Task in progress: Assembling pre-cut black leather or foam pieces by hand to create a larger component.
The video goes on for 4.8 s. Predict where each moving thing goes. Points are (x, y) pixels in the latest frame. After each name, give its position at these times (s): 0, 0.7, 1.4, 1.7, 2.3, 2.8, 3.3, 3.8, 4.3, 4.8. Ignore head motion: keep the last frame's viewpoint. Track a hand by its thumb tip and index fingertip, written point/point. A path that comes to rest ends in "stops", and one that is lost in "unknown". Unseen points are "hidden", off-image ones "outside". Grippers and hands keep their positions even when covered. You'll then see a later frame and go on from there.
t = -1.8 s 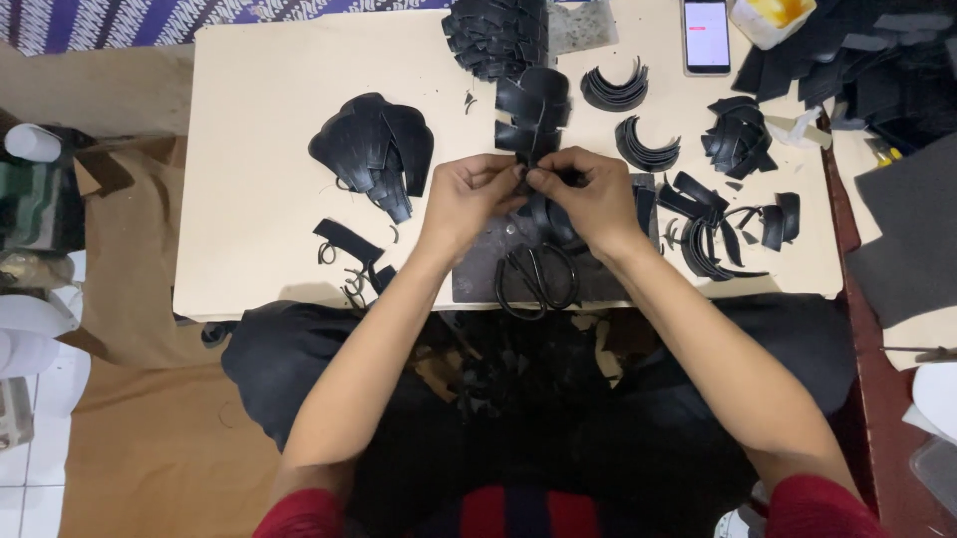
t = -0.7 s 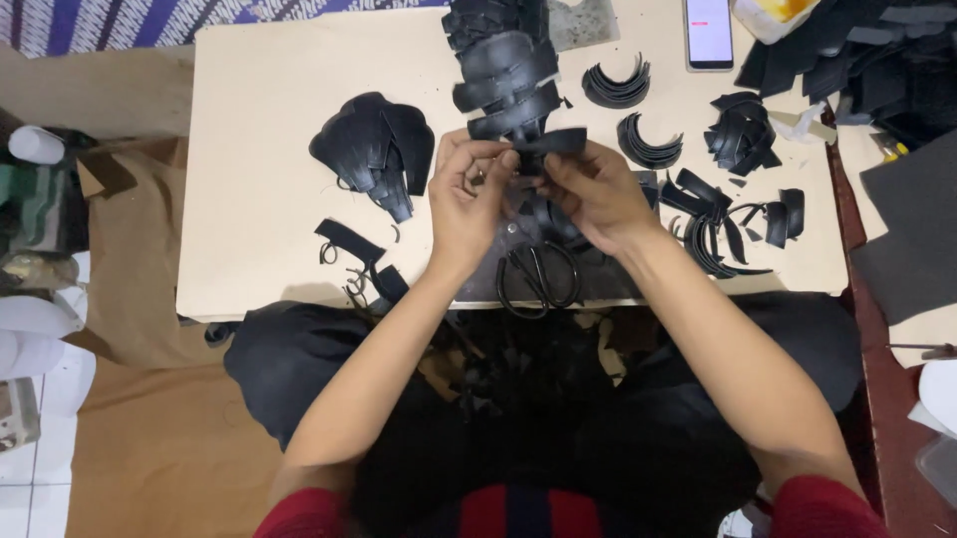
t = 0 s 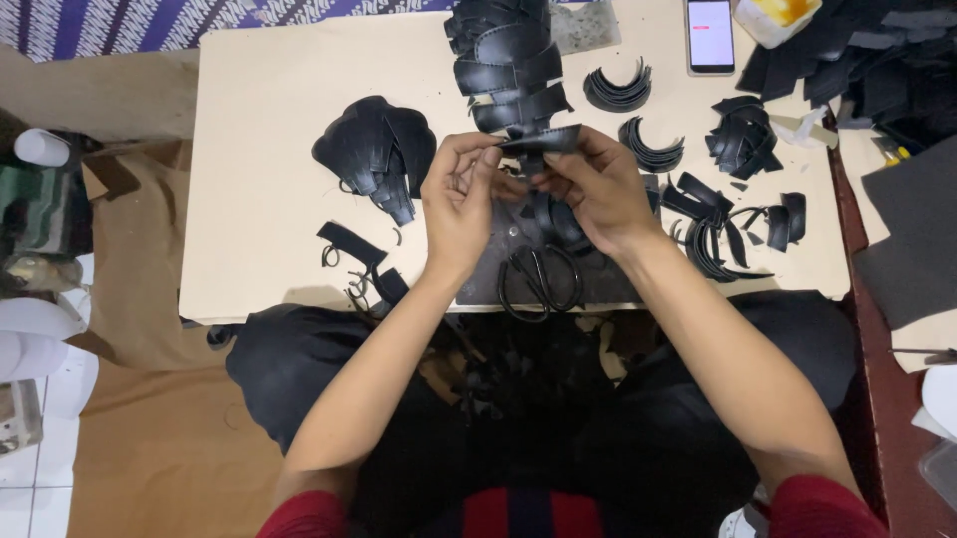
woven black leather sandal upper: (513, 102) (527, 108) (500, 109) (506, 117) (502, 125) (503, 139) (505, 140) (506, 153) outside outside
left hand: (493, 149)/(500, 140) (507, 151)/(497, 163) (517, 158)/(497, 139) (512, 150)/(506, 137) (482, 147)/(479, 136) (478, 152)/(476, 148) (490, 146)/(488, 144) (531, 165)/(509, 153) (492, 169)/(482, 165) (401, 149)/(401, 144)
right hand: (549, 155)/(551, 149) (540, 152)/(537, 143) (553, 146)/(533, 137) (540, 161)/(549, 135) (522, 184)/(536, 149) (532, 188)/(537, 180) (526, 172)/(532, 177) (512, 190)/(520, 192) (507, 29)/(517, 16) (422, 167)/(434, 121)

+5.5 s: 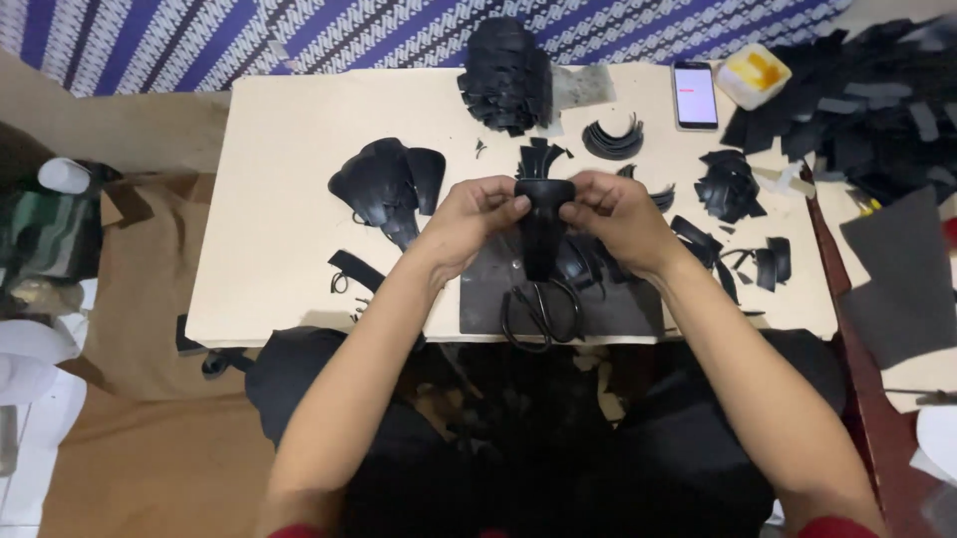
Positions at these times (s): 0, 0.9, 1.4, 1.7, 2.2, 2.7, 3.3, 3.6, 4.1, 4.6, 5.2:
tapered black leather panel: (543, 218) (517, 212) (508, 211) (519, 216) (541, 232) (536, 237) (536, 234) (543, 253) (539, 243) (522, 221) (490, 204)
left hand: (531, 204)/(535, 200) (505, 212)/(496, 197) (495, 205)/(490, 192) (511, 223)/(504, 204) (538, 234)/(537, 220) (542, 241)/(537, 226) (532, 244)/(533, 227) (533, 251)/(537, 236) (536, 239)/(536, 229) (514, 219)/(518, 213) (483, 202)/(484, 195)
right hand: (557, 209)/(558, 195) (724, 337)/(707, 321) (557, 231)/(568, 203) (524, 236)/(551, 190) (538, 246)/(556, 222) (542, 252)/(550, 237) (539, 244)/(543, 231) (542, 260)/(551, 251) (549, 249)/(544, 233) (647, 185)/(649, 182) (579, 168)/(585, 162)

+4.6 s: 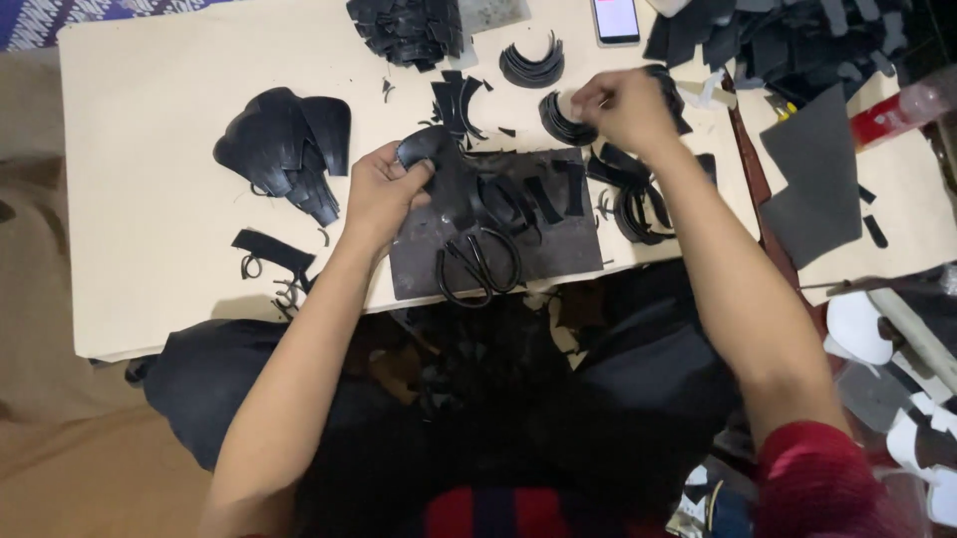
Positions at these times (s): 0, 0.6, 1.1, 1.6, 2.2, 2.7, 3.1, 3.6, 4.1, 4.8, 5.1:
tapered black leather panel: (440, 166) (402, 150) (402, 151) (428, 148) (446, 168) (445, 164) (451, 170) (459, 179) (456, 178) (447, 181) (447, 172)
curved black leather strap: hidden hidden (538, 63) (512, 59) (490, 162) (491, 163) (494, 164) (497, 169) (500, 168) (486, 171) (490, 170)
left hand: (430, 164)/(434, 156) (393, 148)/(393, 139) (393, 147)/(395, 143) (421, 149)/(419, 137) (450, 168)/(443, 153) (450, 165)/(441, 149) (442, 169)/(439, 150) (459, 177)/(462, 156) (457, 176)/(454, 163) (445, 174)/(438, 161) (443, 170)/(439, 158)
right hand: (571, 110)/(573, 106) (499, 97)/(504, 89) (536, 81)/(538, 61) (527, 68)/(525, 42) (465, 164)/(469, 150) (465, 156)/(467, 141) (465, 160)/(464, 157) (467, 173)/(473, 166) (464, 158)/(468, 157) (455, 160)/(458, 164) (462, 164)/(459, 155)

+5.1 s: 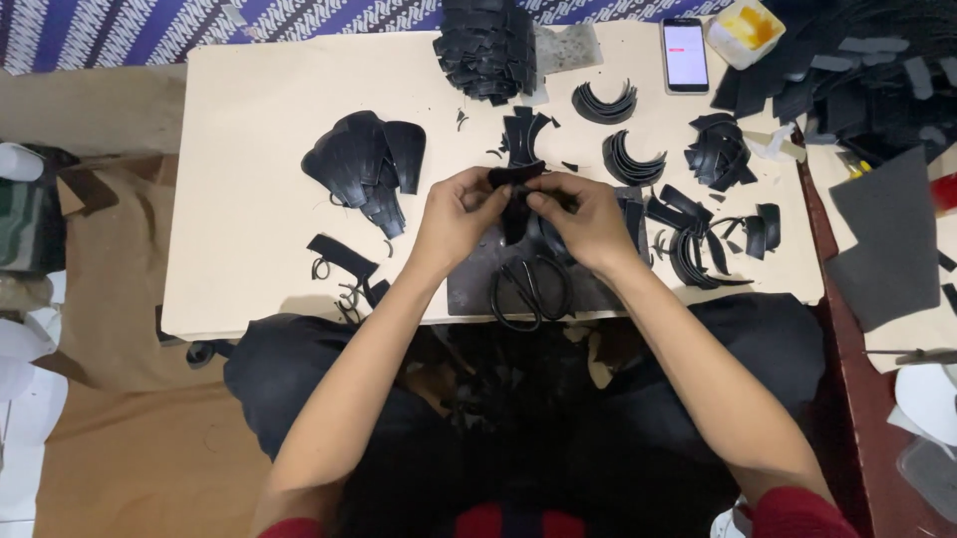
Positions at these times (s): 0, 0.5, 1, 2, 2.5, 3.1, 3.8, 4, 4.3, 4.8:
curved black leather strap: (556, 199) (567, 202) (574, 201) (555, 201) (573, 202) (555, 176) (537, 175) (525, 181) (521, 182) (512, 181)
left hand: (510, 195)/(508, 183) (514, 207)/(517, 201) (525, 209)/(523, 199) (509, 191)/(499, 176) (516, 201)/(517, 194) (499, 188)/(504, 183) (499, 178)/(492, 172) (494, 183)/(477, 197) (487, 185)/(468, 202) (509, 185)/(499, 189)

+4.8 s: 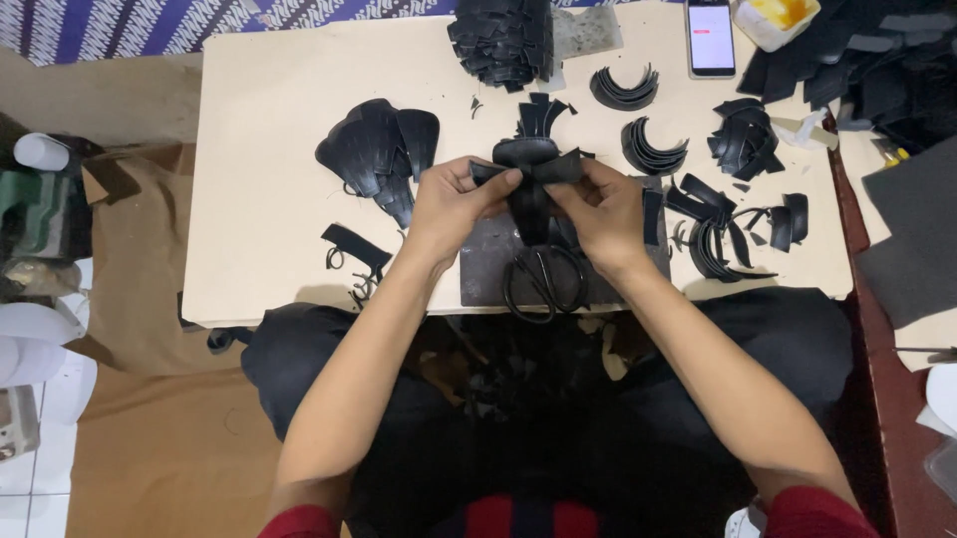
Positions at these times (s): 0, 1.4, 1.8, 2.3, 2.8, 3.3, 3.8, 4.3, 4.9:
tapered black leather panel: (528, 184) (530, 195) (543, 193) (546, 197) (543, 188) (543, 188) (542, 181) (538, 186) (550, 183)
curved black leather strap: (528, 172) (521, 181) (544, 180) (545, 182) (542, 174) (541, 178) (539, 172) (535, 176) (549, 173)
left hand: (525, 176)/(514, 180) (537, 206)/(522, 159) (532, 192)/(526, 184) (535, 202)/(529, 173) (533, 187)/(517, 151) (544, 183)/(539, 171) (515, 167)/(519, 191) (546, 172)/(539, 183) (530, 169)/(535, 179)
right hand: (550, 177)/(550, 167) (555, 179)/(574, 190) (546, 188)/(567, 175) (542, 187)/(559, 172) (558, 167)/(570, 158) (557, 168)/(563, 170) (552, 171)/(566, 159) (548, 173)/(562, 154) (560, 165)/(574, 153)

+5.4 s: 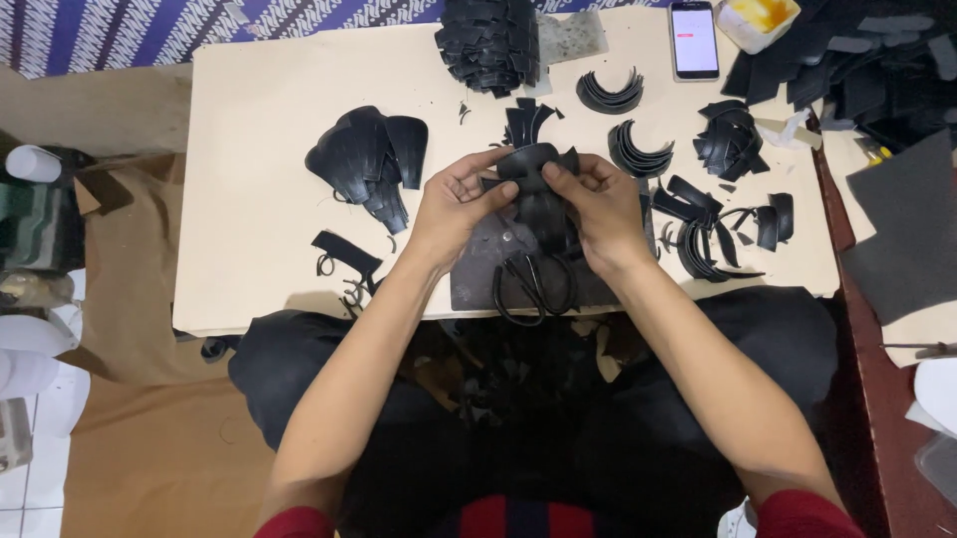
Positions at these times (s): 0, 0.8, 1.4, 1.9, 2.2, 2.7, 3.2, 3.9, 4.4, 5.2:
tapered black leather panel: (534, 187) (535, 181) (540, 189) (537, 198) (546, 196) (559, 194) (537, 214) (524, 176) (537, 193) (461, 154)
curved black leather strap: (531, 175) (534, 170) (538, 177) (536, 186) (544, 184) (557, 187) (535, 201) (519, 167) (531, 186) (456, 142)
left hand: (522, 188)/(511, 152) (510, 170)/(519, 179) (510, 170)/(519, 203) (544, 188)/(538, 191) (530, 178)/(526, 200) (524, 181)/(538, 184) (551, 204)/(541, 208) (511, 173)/(524, 172) (543, 212)/(540, 210) (463, 166)/(461, 172)
right hand: (545, 164)/(554, 161) (539, 171)/(554, 158) (539, 195)/(555, 167) (545, 191)/(556, 169) (558, 185)/(572, 151) (582, 192)/(591, 171) (546, 231)/(560, 213) (533, 223)/(551, 185) (560, 206)/(569, 186) (702, 143)/(707, 140)

